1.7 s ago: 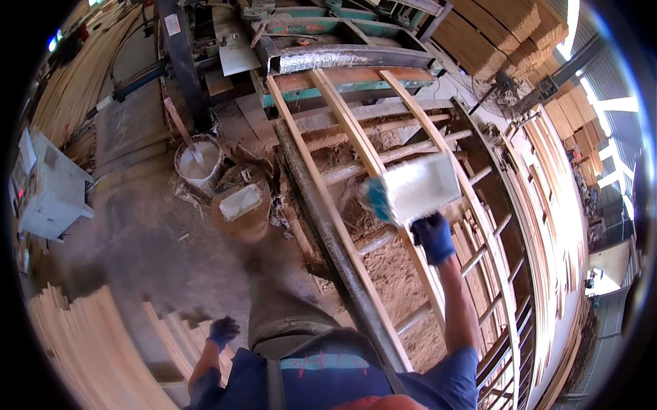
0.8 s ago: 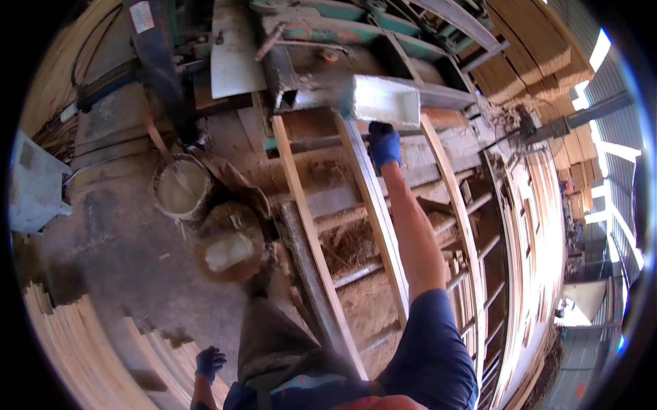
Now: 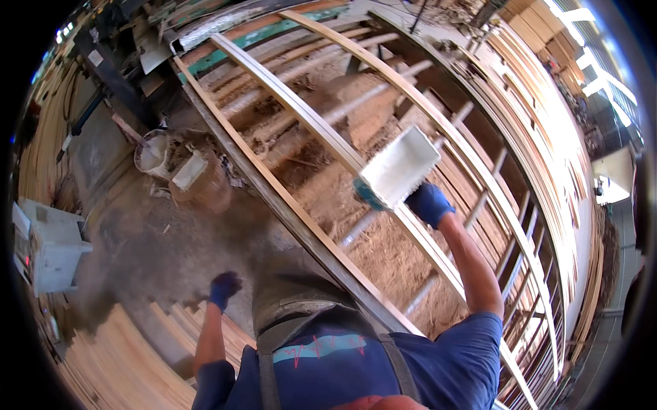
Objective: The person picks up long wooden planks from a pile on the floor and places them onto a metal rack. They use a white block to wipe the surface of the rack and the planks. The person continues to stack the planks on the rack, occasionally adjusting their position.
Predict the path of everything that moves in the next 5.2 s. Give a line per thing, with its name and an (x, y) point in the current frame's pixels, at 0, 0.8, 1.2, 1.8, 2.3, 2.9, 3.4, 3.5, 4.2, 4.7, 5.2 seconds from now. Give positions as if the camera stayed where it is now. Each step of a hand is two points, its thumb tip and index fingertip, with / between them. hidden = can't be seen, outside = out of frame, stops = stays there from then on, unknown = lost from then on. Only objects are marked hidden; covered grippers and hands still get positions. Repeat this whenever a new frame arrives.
white box-shaped glue applicator: (397, 169) (506, 324) (527, 355) (533, 382) (535, 391) (539, 399) (540, 403) stops
narrow bunch of long wooden strips: (409, 220) (409, 220) (409, 220) (409, 220) (409, 220) (409, 220) (409, 220) (409, 220) (409, 220) (537, 407) (537, 407)
left hand: (229, 276)/(234, 275) (351, 393)/(350, 390) (397, 403)/(395, 401) outside outside outside outside outside outside (534, 408)/(537, 404) (533, 408)/(537, 404)
right hand: (400, 190)/(404, 188) (507, 337)/(508, 334) (525, 365)/(525, 362) (533, 387)/(533, 385) (534, 395)/(534, 393) (538, 402)/(539, 399) (539, 405)/(539, 403) stops

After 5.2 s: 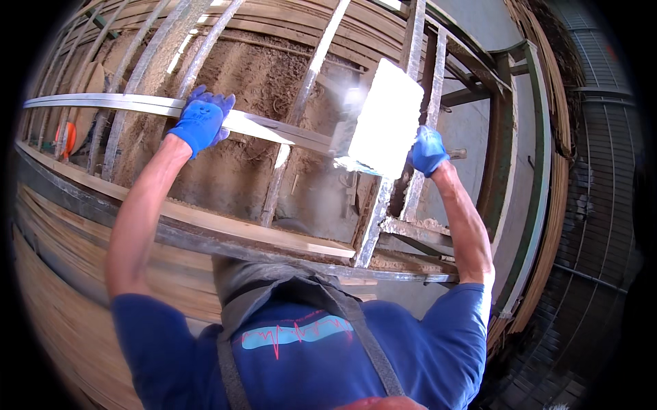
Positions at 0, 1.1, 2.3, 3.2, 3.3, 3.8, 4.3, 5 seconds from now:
narrow bunch of long wooden strips: (159, 106) (98, 41) stops
left hand: (222, 133)/(230, 98) (185, 125)/(225, 130) (78, 286)/(81, 282) (25, 220)/(26, 219) (28, 219)/(29, 218) unknown

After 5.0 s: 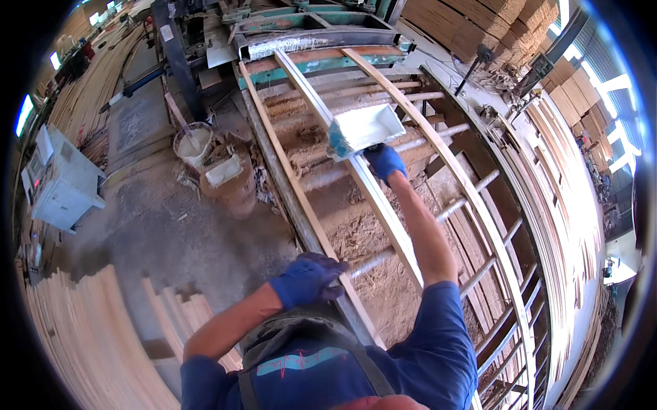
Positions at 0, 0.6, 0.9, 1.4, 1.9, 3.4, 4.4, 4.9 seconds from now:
white box-shaped glue applicator: (365, 130) (348, 44) (331, 48) (295, 28) (305, 43) (222, 159) (212, 159) (212, 159)
narrow bunch of long wooden strips: (378, 203) (378, 203) (325, 122) (326, 110) (322, 118) (316, 122) (316, 122) (426, 316)
left hand: (337, 292)/(343, 266) (302, 110)/(313, 117) (303, 105)/(324, 107) (304, 103)/(324, 108) (295, 97)/(318, 103) (187, 305)/(194, 308) (269, 115)/(286, 132) (315, 120)/(326, 134)
right hand: (364, 151)/(371, 151) (350, 64)/(351, 73) (340, 69)/(341, 76) (293, 42)/(302, 47) (312, 60)/(320, 62) (228, 175)/(234, 173) (383, 274)/(377, 271) (447, 355)/(444, 349)

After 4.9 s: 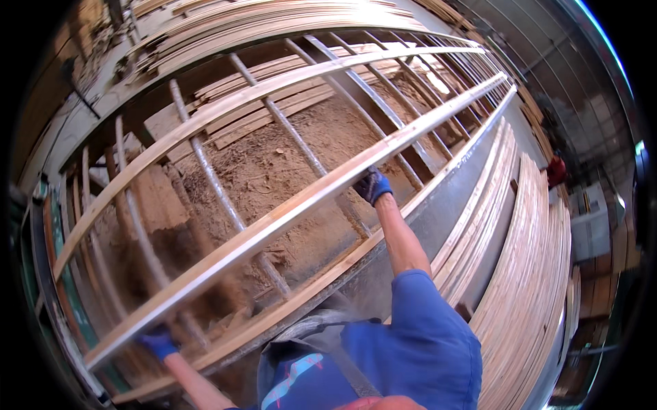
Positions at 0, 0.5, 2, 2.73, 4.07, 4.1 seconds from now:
narrow bunch of long wooden strips: (323, 190) (362, 160) (263, 143) (164, 160) hidden hidden
left hand: (132, 328)/(141, 311) (129, 309)/(139, 307) (105, 253)/(121, 261) (284, 392)/(283, 382) outside outside
right hand: (371, 165)/(363, 167) (355, 158)/(352, 162) (308, 125)/(310, 129) (207, 158)/(206, 150) outside outside

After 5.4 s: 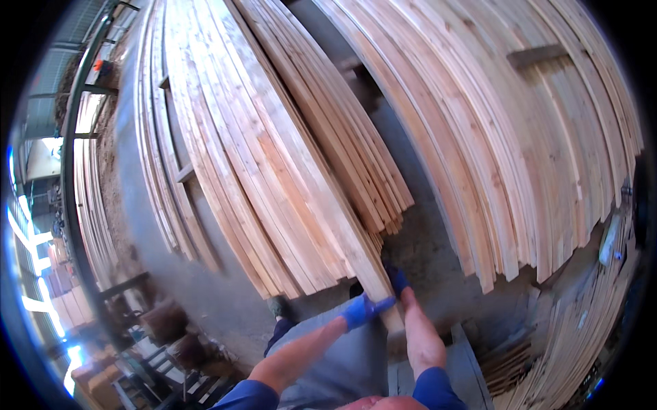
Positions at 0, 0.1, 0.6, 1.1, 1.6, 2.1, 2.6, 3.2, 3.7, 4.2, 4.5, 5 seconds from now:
thick bundle of long wooden planks: (298, 149) (283, 140) (154, 136) (85, 205) (93, 226) (84, 228) (89, 234) (73, 235) (80, 244) (66, 263) (66, 277) (79, 273)
left hand: (392, 300)/(389, 288) (386, 306)/(384, 295) (351, 377)/(359, 357) outside/(222, 396) (158, 367)/(177, 350) (123, 334)/(137, 323) (113, 292)/(124, 295) (104, 293)/(108, 293) (106, 315)/(110, 315) (83, 310)/(87, 312) (88, 322)/(91, 323) (102, 324)/(105, 324)
right hand: (382, 265)/(377, 261) (381, 266)/(377, 262) (371, 329)/(360, 325) (276, 377)/(269, 369) (185, 345)/(189, 342) (146, 320)/(152, 322) (125, 305)/(130, 308) (103, 267)/(108, 271) (87, 245)/(89, 250) (80, 287)/(83, 287) (79, 301)/(82, 301) (75, 291)/(76, 286)

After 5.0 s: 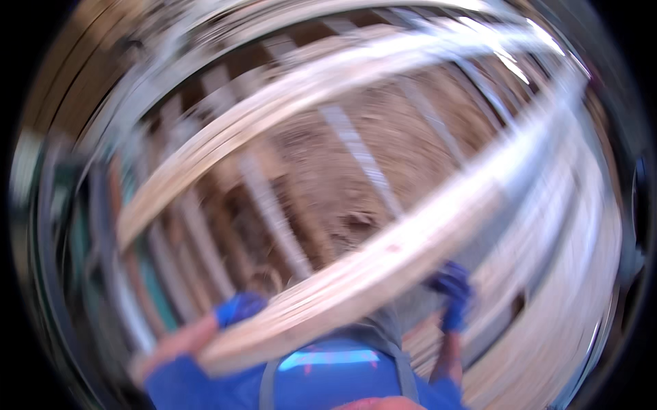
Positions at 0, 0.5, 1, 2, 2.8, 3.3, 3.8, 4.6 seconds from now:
thick bundle of long wooden planks: (421, 236) (317, 308) (303, 312) (314, 294) (294, 247) (302, 251) (306, 238) (326, 234)
left hand: (263, 312)/(265, 312) (280, 307)/(283, 316) (277, 305)/(277, 313) (290, 338)/(261, 317) (263, 270)/(223, 251) (296, 304)/(255, 295) (281, 301)/(262, 298) (287, 302)/(257, 282)
right hand: (414, 287)/(419, 272) (395, 266)/(361, 231) (400, 264)/(366, 236) (398, 244)/(368, 221) (330, 179)/(318, 164) (339, 204)/(313, 184) (341, 221)/(319, 208) (350, 257)/(324, 231)

